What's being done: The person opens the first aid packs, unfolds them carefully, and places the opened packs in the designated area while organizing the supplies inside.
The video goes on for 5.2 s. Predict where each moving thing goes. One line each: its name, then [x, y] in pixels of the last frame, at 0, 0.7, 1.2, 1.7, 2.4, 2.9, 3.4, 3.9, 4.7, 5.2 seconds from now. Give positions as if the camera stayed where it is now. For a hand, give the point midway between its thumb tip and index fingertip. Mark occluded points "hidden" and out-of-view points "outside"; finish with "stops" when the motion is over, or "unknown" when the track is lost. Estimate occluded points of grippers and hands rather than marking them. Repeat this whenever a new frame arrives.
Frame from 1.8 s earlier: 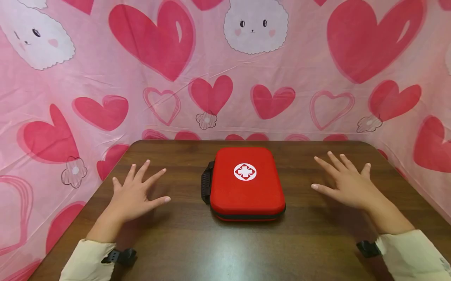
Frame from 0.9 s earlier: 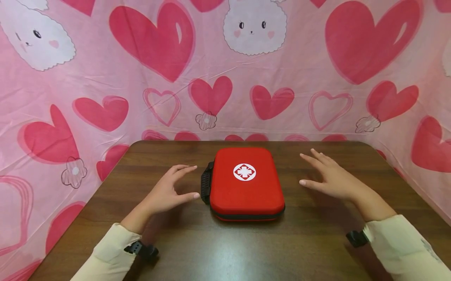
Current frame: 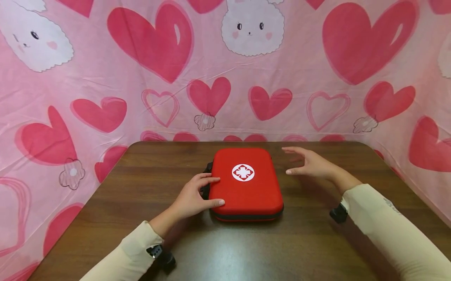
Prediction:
left hand: [221, 191] [220, 190] [219, 191] [219, 191] [219, 191] [220, 191] [219, 192] [219, 191] [211, 190] [211, 191]
right hand: [286, 161] [275, 162] [275, 162] [274, 163] [277, 158] [276, 157] [276, 159] [274, 161] [277, 164] [271, 156]

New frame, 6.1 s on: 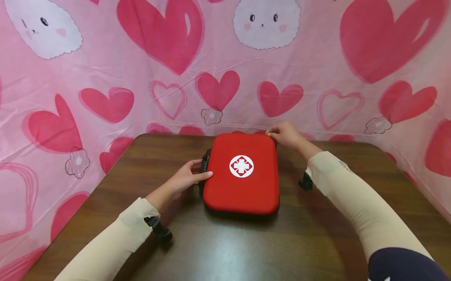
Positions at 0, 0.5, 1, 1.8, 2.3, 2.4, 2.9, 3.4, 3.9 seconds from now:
red first aid case: [242, 174] [243, 174] [244, 172] [243, 173] [244, 174] [244, 174] [246, 168] [259, 175] [261, 176]
left hand: [205, 167] [200, 160] [207, 159] [211, 146] [212, 145] [212, 145] [214, 139] [228, 143] [231, 142]
right hand: [268, 135] [272, 133] [273, 128] [269, 123] [269, 122] [270, 121] [273, 114] [252, 120] [248, 122]

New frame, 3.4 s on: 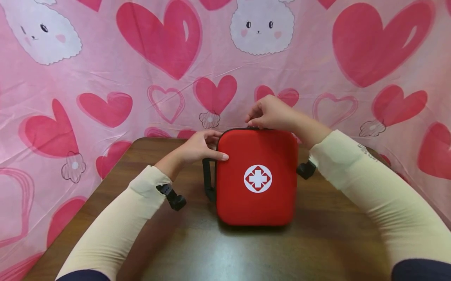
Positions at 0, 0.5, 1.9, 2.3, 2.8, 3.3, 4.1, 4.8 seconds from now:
red first aid case: [256, 176] [258, 178] [261, 178] [261, 176] [259, 181] [256, 187] stops
left hand: [226, 146] [229, 145] [226, 168] [228, 168] [216, 162] [215, 170] [214, 173] [212, 174]
right hand: [249, 124] [245, 125] [232, 131] [220, 140] [217, 151] [213, 161] [214, 164] [210, 169]

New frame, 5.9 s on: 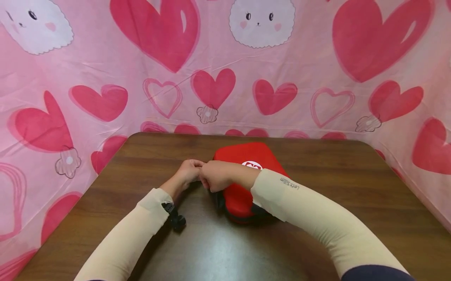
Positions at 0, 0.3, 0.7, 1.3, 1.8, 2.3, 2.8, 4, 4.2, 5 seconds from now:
right hand: [208, 190] [213, 191] [214, 205] [225, 227] [242, 226] [251, 238] [245, 229] [276, 231] [293, 220] [303, 186]

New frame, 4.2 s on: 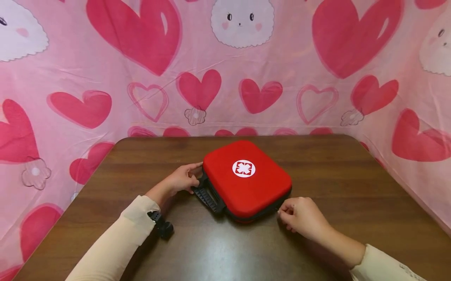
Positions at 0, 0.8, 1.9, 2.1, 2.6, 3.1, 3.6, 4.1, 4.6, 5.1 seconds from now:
red first aid case: [245, 179] [245, 179] [243, 175] [243, 175] [243, 174] [243, 172] [249, 175] [255, 172] [254, 177] [253, 178]
left hand: [200, 174] [200, 170] [198, 175] [197, 176] [196, 177] [195, 175] [193, 172] [184, 167] [176, 162] [176, 163]
right hand: [282, 218] [292, 183] [216, 198] [211, 200] [207, 197] [224, 168] [268, 132] [313, 130] [334, 168] [327, 180]

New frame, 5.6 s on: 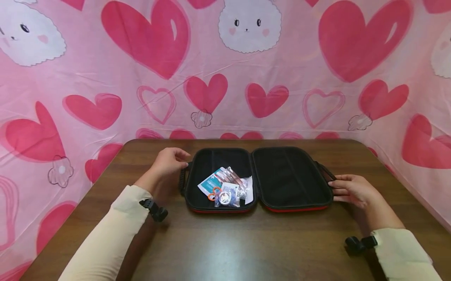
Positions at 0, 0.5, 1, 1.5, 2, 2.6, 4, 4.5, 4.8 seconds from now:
teal and white sachet: [212, 183] [213, 183] [215, 167] [196, 165] [211, 168] [221, 170] stops
tape roll in clear bag: [225, 198] [225, 198] [225, 198] [225, 198] [225, 198] [225, 198] [217, 184] [198, 168] [198, 165]
left hand: [188, 163] [211, 178] [209, 166] [190, 162] [204, 166] [212, 168] [217, 182] [196, 166] [195, 164]

